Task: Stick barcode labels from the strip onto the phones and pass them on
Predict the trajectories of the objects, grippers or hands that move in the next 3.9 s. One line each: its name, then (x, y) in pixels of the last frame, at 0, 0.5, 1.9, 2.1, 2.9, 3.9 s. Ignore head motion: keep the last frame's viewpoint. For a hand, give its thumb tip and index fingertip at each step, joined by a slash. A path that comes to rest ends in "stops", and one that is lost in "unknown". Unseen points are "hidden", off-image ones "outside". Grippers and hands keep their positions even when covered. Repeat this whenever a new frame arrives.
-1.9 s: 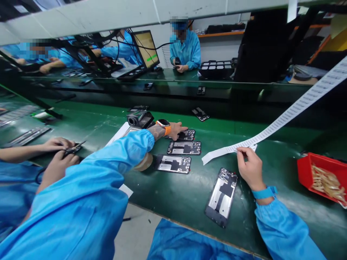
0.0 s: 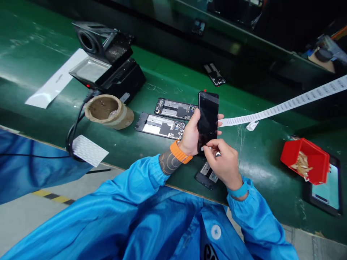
phone with exposed circuit board: (208, 121) (200, 122) (197, 126) (195, 126) (203, 126) (219, 145)
small white barcode label: (203, 148) (216, 135) (194, 158) (195, 158) hidden hidden
left hand: (196, 105)/(219, 114) (206, 110)/(206, 109) (189, 101)/(215, 105) (187, 102)/(212, 104) (202, 107)/(204, 112) (221, 140)/(223, 131)
right hand: (206, 146)/(207, 148) (213, 142)/(217, 136) (197, 156)/(200, 158) (197, 155)/(200, 158) (209, 147)/(212, 136) (224, 137)/(221, 137)

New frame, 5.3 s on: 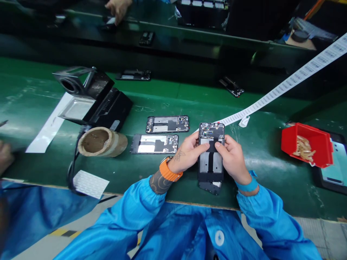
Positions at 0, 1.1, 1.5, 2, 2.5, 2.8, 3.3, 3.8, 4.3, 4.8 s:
left hand: (213, 145)/(214, 136) (212, 145)/(213, 137) (212, 145)/(213, 136) (212, 144)/(213, 136) (212, 144)/(214, 136) (212, 144)/(213, 135) (212, 145)/(214, 135) (212, 145)/(213, 135) (213, 144)/(214, 135) (198, 128)/(205, 137)

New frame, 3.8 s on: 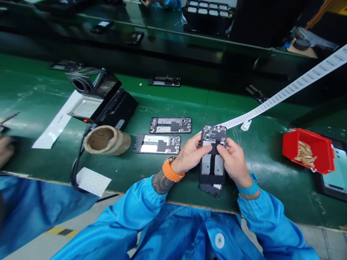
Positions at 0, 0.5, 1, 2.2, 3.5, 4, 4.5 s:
phone with exposed circuit board: (213, 155) (214, 154) (214, 154) (193, 148) hidden (197, 49) (197, 49)
phone with exposed circuit board: (257, 94) (257, 94) (257, 94) (257, 94) (257, 94) (257, 94) (281, 82)
left hand: (215, 146)/(216, 137) (216, 145)/(217, 137) (201, 129)/(208, 138) (193, 130)/(197, 131) unknown
right hand: (217, 144)/(216, 143) (217, 144)/(216, 143) (217, 143)/(217, 142) (204, 169)/(205, 148) (251, 143)/(248, 140) (246, 143)/(246, 145) (254, 144)/(249, 142)

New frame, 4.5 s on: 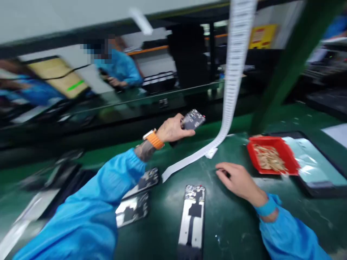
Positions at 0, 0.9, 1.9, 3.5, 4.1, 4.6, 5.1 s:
phone with exposed circuit board: (188, 125) (189, 188) (181, 206) (173, 217) (175, 213) (180, 217) (178, 224)
right hand: (218, 172)/(214, 171) (174, 184)/(184, 193) (167, 200)/(173, 201) (172, 206)/(172, 209) (160, 223)/(156, 231) (158, 217)/(151, 219) (163, 215)/(163, 224)

